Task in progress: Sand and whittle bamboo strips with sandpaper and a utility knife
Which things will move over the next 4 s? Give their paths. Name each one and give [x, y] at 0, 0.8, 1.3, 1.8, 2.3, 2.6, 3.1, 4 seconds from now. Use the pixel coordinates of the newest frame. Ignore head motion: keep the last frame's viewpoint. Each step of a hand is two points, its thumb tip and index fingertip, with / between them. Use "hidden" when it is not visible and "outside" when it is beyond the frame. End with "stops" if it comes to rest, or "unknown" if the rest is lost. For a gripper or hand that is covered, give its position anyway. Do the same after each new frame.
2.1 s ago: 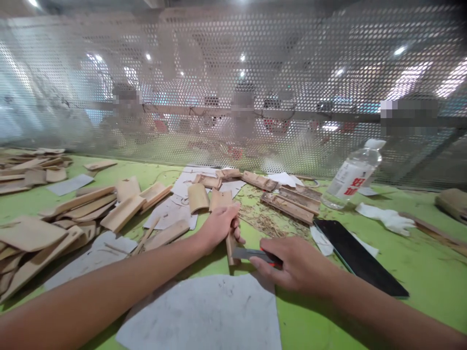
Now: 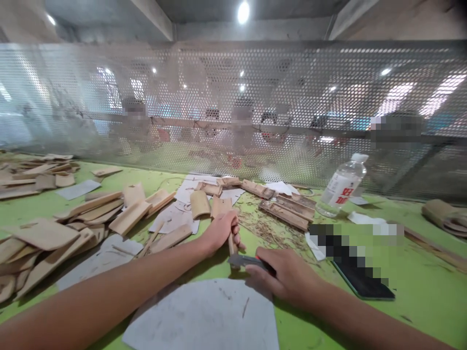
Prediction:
short curved bamboo piece: [233, 249] [240, 247] [252, 238] [237, 231] [238, 235] [238, 237] [243, 229] [249, 230]
orange utility knife: [263, 266] [268, 263] [268, 264] [277, 230] [271, 236] [272, 234] [273, 235] [268, 244]
left hand: [242, 209]/[246, 222] [256, 214]/[249, 220] [263, 228]/[256, 220] [247, 212]/[259, 222] unknown
right hand: [247, 269]/[264, 275] [244, 279]/[262, 272] [257, 266]/[263, 266] [270, 231]/[259, 217] [263, 236]/[261, 235] [263, 235]/[262, 234] [264, 235]/[261, 232] [261, 246]/[255, 242]

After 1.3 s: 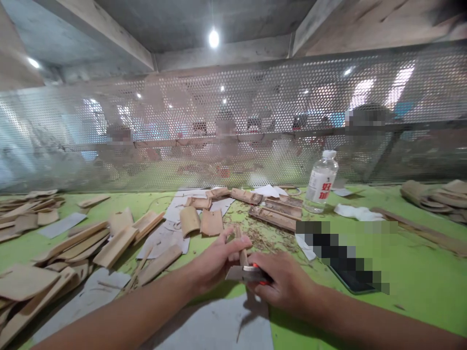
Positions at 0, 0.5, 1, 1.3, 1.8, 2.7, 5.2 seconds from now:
short curved bamboo piece: [240, 250] [225, 245] [226, 249] [226, 251] [229, 242] [235, 242] hidden
orange utility knife: [259, 275] [263, 237] [259, 244] [260, 242] [262, 243] [258, 253] [262, 254]
left hand: [248, 238]/[243, 230] [233, 224]/[246, 232] unknown
right hand: [249, 278]/[254, 278] [256, 239]/[246, 227] [250, 246]/[251, 245] [251, 245]/[252, 243] [252, 245]/[252, 242] [251, 256]/[246, 252] [259, 259]/[264, 263]

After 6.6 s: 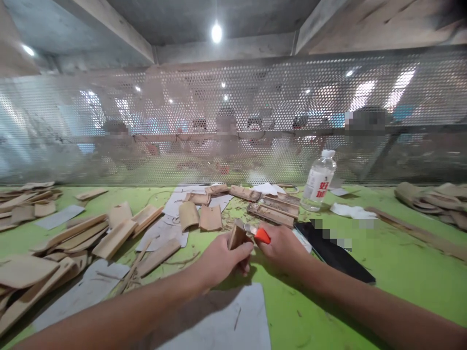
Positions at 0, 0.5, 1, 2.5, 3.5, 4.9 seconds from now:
short curved bamboo piece: [236, 243] [242, 246] [238, 247] [236, 236] [246, 236] [235, 251]
orange utility knife: [263, 236] [262, 247] [258, 242] [261, 226] [268, 226] [274, 270]
left hand: [259, 244]/[248, 252] [266, 248]/[252, 261] [254, 236]/[245, 266] [235, 215]/[246, 237] [240, 216]/[242, 222] [259, 272]/[241, 256]
right hand: [259, 238]/[259, 241] [259, 249]/[261, 253] [258, 242]/[257, 242] [252, 228]/[260, 230] [253, 224]/[260, 234] [268, 274]/[275, 280]

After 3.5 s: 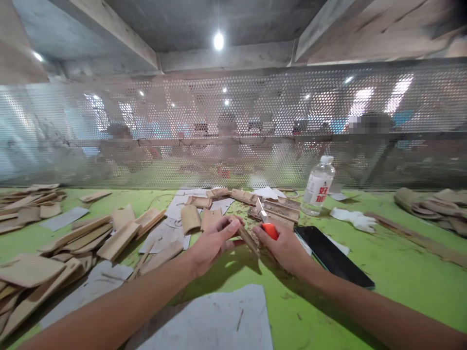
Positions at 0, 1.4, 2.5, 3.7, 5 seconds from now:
short curved bamboo piece: [247, 238] [236, 253] [240, 254] [240, 255] [244, 256]
orange utility knife: [269, 228] [275, 272] [272, 271] [280, 254] [277, 275]
left hand: [242, 219]/[243, 224] [260, 274]/[242, 258] [265, 266]/[246, 263] [263, 259]/[250, 264] [270, 278]/[250, 260]
right hand: [254, 226]/[261, 236] [269, 276]/[276, 282] [264, 271]/[274, 279] [276, 256]/[283, 266] [272, 280]/[281, 286]

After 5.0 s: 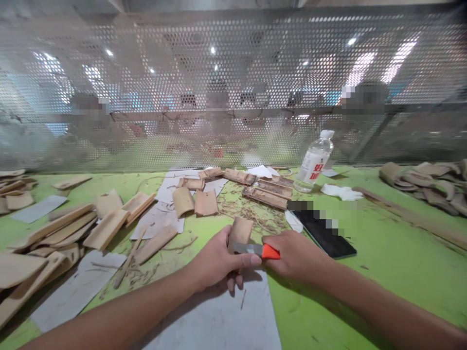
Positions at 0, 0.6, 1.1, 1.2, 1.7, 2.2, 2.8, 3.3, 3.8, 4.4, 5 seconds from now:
short curved bamboo piece: [239, 238] [239, 237] [237, 238] [238, 238] [235, 236] [237, 238] [237, 239] [235, 241] [231, 248] [240, 259] [239, 246]
orange utility knife: [270, 252] [269, 251] [285, 219] [283, 223] [275, 226] [269, 248] [276, 235] [272, 246] [275, 240] [272, 229] [264, 256]
left hand: [267, 259]/[246, 241] [263, 253]/[244, 244] [260, 243]/[245, 241] [260, 241]/[246, 239] [259, 240]/[244, 231] [260, 245]/[243, 240] [259, 242]/[244, 239] [257, 239]/[242, 247] [236, 219]/[234, 250] [244, 231]/[242, 254] [241, 227]/[241, 241]
right hand: [266, 256]/[274, 261] [269, 253]/[273, 259] [281, 224]/[287, 229] [275, 224]/[284, 229] [265, 228]/[274, 234] [264, 253]/[273, 258] [271, 238]/[282, 247] [266, 249]/[278, 257] [270, 244]/[277, 249] [270, 235]/[276, 247] [263, 257]/[269, 265]

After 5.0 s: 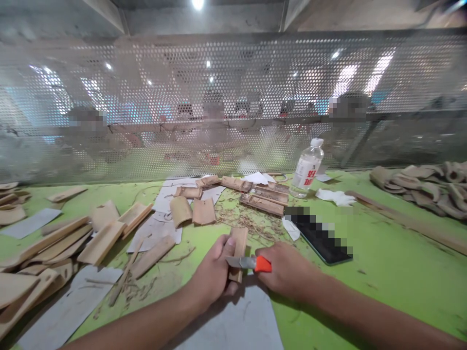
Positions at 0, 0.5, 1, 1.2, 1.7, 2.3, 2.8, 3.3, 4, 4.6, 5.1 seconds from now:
short curved bamboo piece: [237, 255] [239, 246] [240, 248] [242, 251] [236, 247] [235, 240] [237, 244] stops
orange utility knife: [263, 264] [271, 244] [266, 264] [272, 248] [267, 266] [265, 259] [274, 246] [266, 254] [266, 258] [274, 243] [269, 253]
left hand: [238, 235]/[239, 250] [243, 240]/[239, 244] [243, 237]/[239, 252] [245, 239]/[243, 254] [241, 237]/[233, 251] [238, 234]/[237, 242] [241, 238]/[235, 251] [242, 240]/[240, 248] [238, 236]/[235, 253] [240, 240]/[234, 239] [244, 245]/[240, 252]
right hand: [262, 266]/[269, 274] [269, 247]/[276, 257] [265, 267]/[272, 276] [269, 252]/[276, 264] [265, 272]/[274, 280] [267, 258]/[271, 265] [272, 251]/[280, 262] [270, 250]/[275, 261] [266, 264]/[272, 274] [273, 247]/[279, 257] [269, 257]/[272, 265]

